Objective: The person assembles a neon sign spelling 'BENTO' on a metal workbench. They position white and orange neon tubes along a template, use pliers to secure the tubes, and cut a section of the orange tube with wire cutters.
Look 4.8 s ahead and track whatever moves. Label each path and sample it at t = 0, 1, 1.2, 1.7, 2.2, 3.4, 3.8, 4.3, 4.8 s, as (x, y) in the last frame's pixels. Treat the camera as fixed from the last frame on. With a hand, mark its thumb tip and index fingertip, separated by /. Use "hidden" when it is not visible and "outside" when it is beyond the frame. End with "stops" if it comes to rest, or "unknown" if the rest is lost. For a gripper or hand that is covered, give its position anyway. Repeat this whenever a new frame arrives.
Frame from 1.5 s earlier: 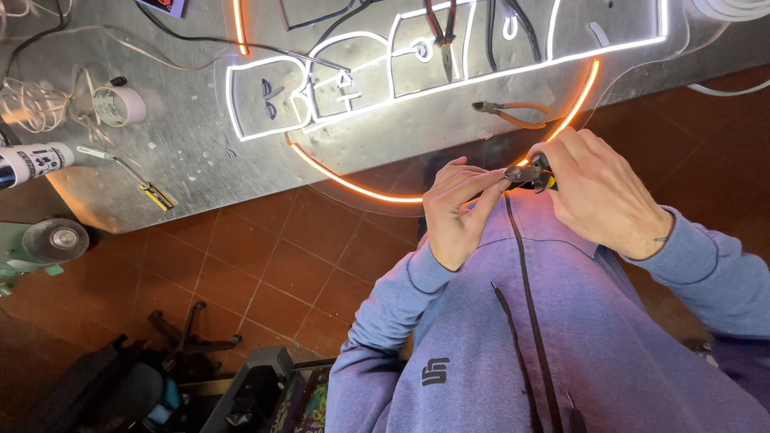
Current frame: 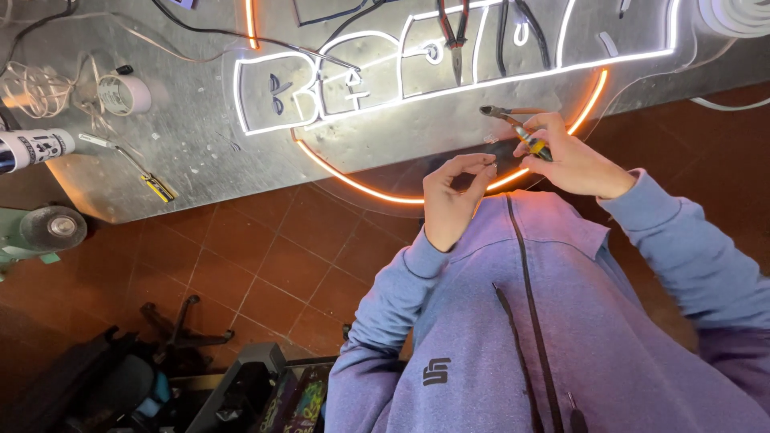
black and yellow wire stripper pliers: (534, 144) (539, 168) (532, 178) (532, 187) (553, 192) (561, 178) (576, 176) (589, 181) (598, 178)
short piece of thin clear wire: (490, 166) (494, 182) (490, 186) (491, 191) (496, 192) (496, 190) (507, 168) (517, 162) (526, 164)
left hand: (492, 170)/(494, 162) (495, 186)/(485, 177) (493, 190)/(483, 181) (492, 200)/(483, 182) (495, 191)/(485, 186) (492, 179)/(477, 158) (487, 157)/(463, 142) (494, 153)/(470, 140) (502, 155)/(480, 144)
right hand: (525, 159)/(531, 129) (510, 181)/(517, 154) (509, 187)/(513, 166) (509, 199)/(514, 176) (510, 193)/(536, 171) (528, 181)/(537, 159) (542, 183)/(543, 168) (550, 170)/(557, 169) (555, 163)/(592, 165)

